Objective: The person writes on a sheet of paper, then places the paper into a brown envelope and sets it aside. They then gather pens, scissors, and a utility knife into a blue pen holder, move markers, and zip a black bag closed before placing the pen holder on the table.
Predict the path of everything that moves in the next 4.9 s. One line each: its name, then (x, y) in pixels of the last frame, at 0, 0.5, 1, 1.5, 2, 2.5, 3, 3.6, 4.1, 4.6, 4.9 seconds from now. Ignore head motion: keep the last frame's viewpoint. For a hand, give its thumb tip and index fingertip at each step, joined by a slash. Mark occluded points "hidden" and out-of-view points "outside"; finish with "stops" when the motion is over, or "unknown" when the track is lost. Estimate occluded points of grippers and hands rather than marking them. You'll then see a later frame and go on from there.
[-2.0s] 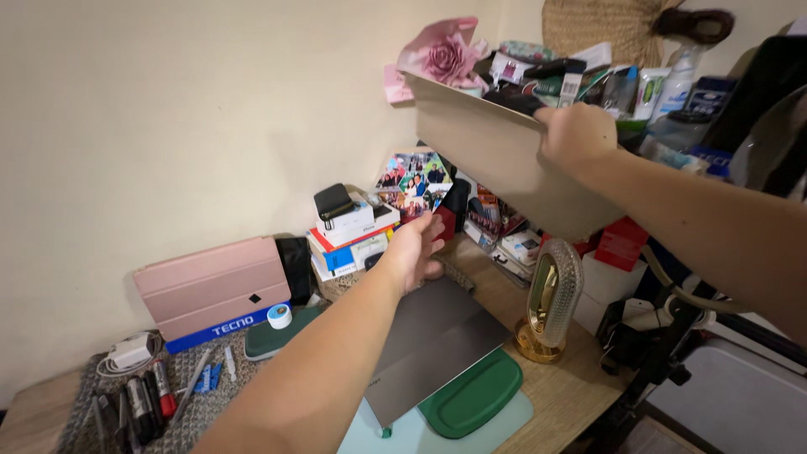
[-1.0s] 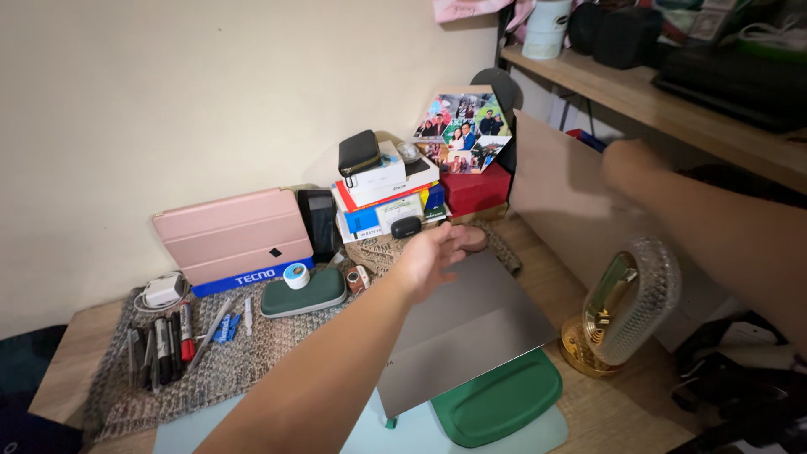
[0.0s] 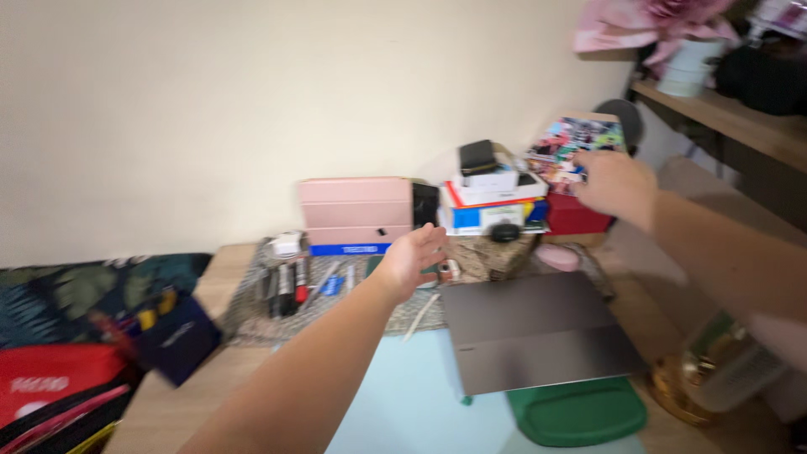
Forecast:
blue WIKO pen holder: (177, 338) (177, 338) (177, 338) (169, 347) (175, 345) (249, 304) (397, 263) (534, 244) (635, 227) (657, 233) (636, 241)
left hand: (428, 226)/(444, 231) (243, 288)/(262, 282) (145, 333)/(157, 329) (168, 346)/(113, 323) (170, 349)/(132, 327) (220, 302)/(223, 257) (366, 251)/(378, 202) (488, 218)/(488, 182) (507, 206)/(505, 193) (501, 208)/(500, 197) (481, 215)/(482, 204)
right hand: (574, 185)/(576, 162) (382, 245)/(376, 216) (253, 308)/(245, 281) (246, 347)/(242, 323) (291, 346)/(292, 325) (314, 288)/(325, 226) (434, 254)/(434, 211) (568, 242)/(591, 199) (650, 225)/(701, 196) (663, 221)/(713, 211) (637, 228)/(689, 212)

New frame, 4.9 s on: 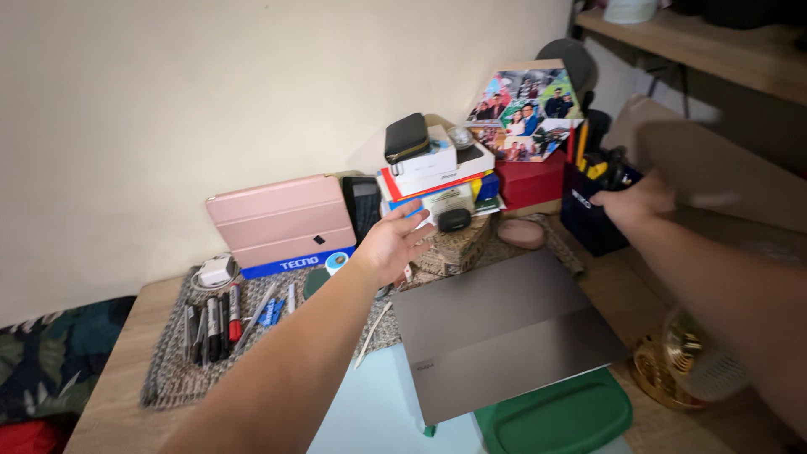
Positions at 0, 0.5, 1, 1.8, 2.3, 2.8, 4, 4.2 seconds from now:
blue WIKO pen holder: (595, 212) (586, 223) (595, 217) (494, 274) (494, 274) hidden hidden hidden
gray pen: (256, 315) (256, 315) (256, 315) (256, 315) (256, 315) (256, 315) (275, 304) (262, 304)
left hand: (417, 218)/(420, 202) (371, 242)/(377, 231) (297, 272)/(309, 259) outside/(32, 347) outside outside/(51, 397) (212, 340)/(207, 332) (222, 337)/(221, 334)
right hand: (595, 196)/(646, 171) (590, 218)/(648, 200) (535, 203)/(590, 193) (306, 238)/(358, 220) (250, 280)/(292, 256) (216, 319)/(251, 290) (266, 318)/(283, 312) (256, 318)/(274, 312)

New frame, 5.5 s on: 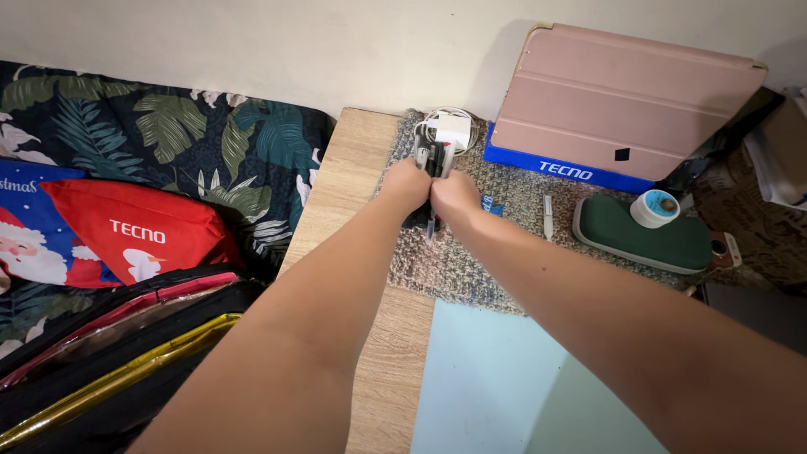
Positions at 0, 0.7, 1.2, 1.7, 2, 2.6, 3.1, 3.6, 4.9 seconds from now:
gray pen: (444, 174) (449, 188) (443, 192) stops
small white stick: (549, 216) (549, 216) (528, 197) (475, 199) (489, 202) (522, 210) (558, 218) (558, 218) hidden
small blue packet: (492, 206) (492, 206) (492, 206) (490, 204) (527, 171) (529, 193) (537, 213) (537, 213) hidden
left hand: (421, 175)/(418, 172) (417, 191)/(406, 183) (403, 217)/(403, 213) (400, 237)/(399, 232) (405, 241)/(400, 238) (410, 245)/(400, 241) (344, 251)/(338, 246) (188, 329)/(183, 322) (165, 362)/(173, 336)
right hand: (436, 183)/(433, 186) (446, 201)/(455, 177) (515, 222)/(516, 202) (474, 221)/(499, 206) (505, 178)/(547, 175) (517, 211)/(540, 190) (395, 221)/(392, 192) (259, 276)/(240, 247) (330, 279)/(339, 275)

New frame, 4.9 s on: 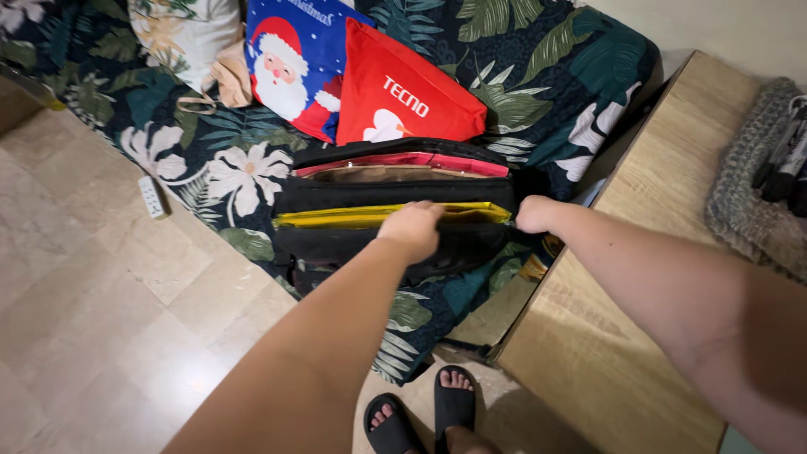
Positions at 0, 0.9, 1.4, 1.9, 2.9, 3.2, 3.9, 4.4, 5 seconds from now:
left hand: (432, 231)/(439, 212) (477, 228)/(477, 220) (488, 230)/(482, 215) (467, 194)/(456, 179) (496, 227)/(485, 208) (499, 213)/(492, 214) (496, 205)/(489, 212) (447, 198)/(439, 206) (343, 202)/(335, 201)
right hand: (523, 226)/(529, 226) (508, 211)/(511, 217) (510, 203)/(510, 211) (504, 206)/(504, 211) (503, 209)/(503, 218) (496, 215)/(498, 214) (503, 218)/(500, 214) (506, 219)/(503, 214) (435, 203)/(435, 187)

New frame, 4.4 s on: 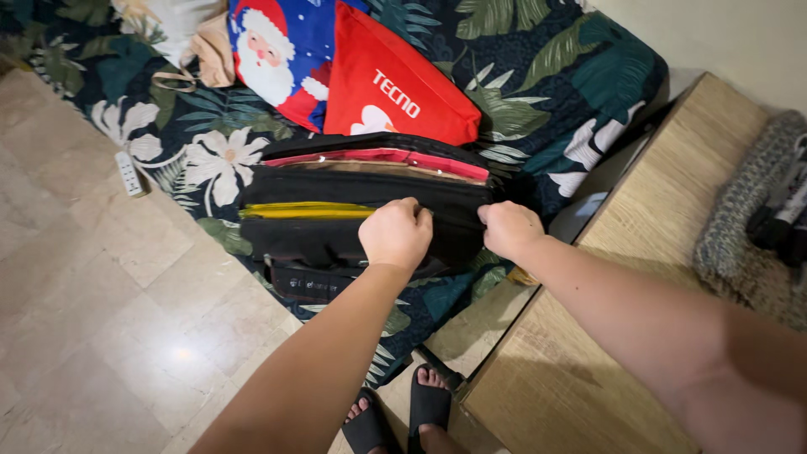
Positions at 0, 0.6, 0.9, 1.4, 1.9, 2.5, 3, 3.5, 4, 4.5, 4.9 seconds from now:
left hand: (426, 210)/(417, 217) (314, 206)/(307, 203) (331, 207)/(335, 211) (313, 197)/(317, 207) (286, 195)/(289, 201) (301, 227)/(291, 220) (322, 216)/(317, 216) (290, 215)/(286, 217) (254, 219)/(246, 224) (236, 213)/(230, 201) (261, 186)/(265, 183)
right hand: (491, 233)/(488, 227) (415, 212)/(416, 196) (322, 220)/(329, 210) (326, 205)/(345, 196) (332, 207)/(342, 212) (331, 222)/(344, 219) (328, 230)/(323, 209) (338, 226)/(340, 218) (340, 230)/(348, 221) (339, 244)/(348, 235) (368, 234)/(373, 230)

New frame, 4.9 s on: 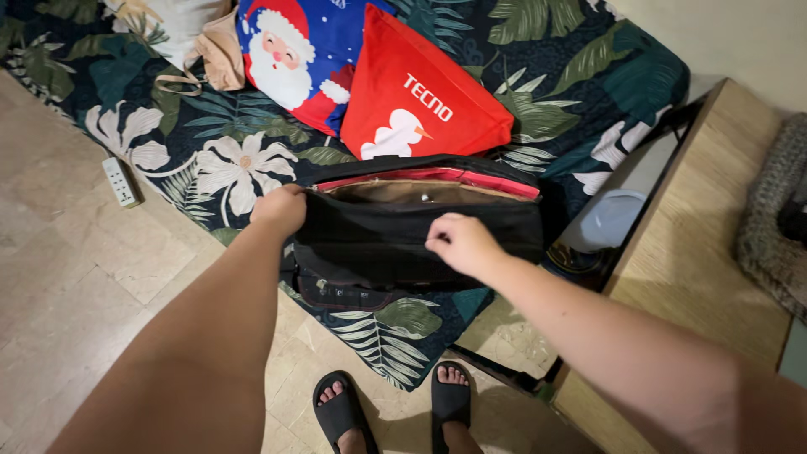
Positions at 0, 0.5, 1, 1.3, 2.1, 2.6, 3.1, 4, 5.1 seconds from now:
black zippered bag: (416, 230) (413, 231) (422, 238) (425, 240) (432, 220) (425, 221) (423, 223) (425, 231) (430, 223)
left hand: (300, 198)/(301, 194) (292, 191)/(289, 194) (310, 200)/(308, 205) (314, 209)/(311, 212) (308, 205)/(316, 178) (312, 207)/(313, 208) (303, 211)/(305, 202) (316, 204)/(321, 197) (323, 195)/(322, 191)
right hand: (430, 247)/(434, 242) (445, 249)/(448, 246) (410, 239)/(419, 236) (328, 210)/(322, 184) (329, 188)/(338, 182) (315, 188)/(323, 194) (342, 194)/(353, 197) (332, 185)/(342, 194) (340, 186)/(351, 191)

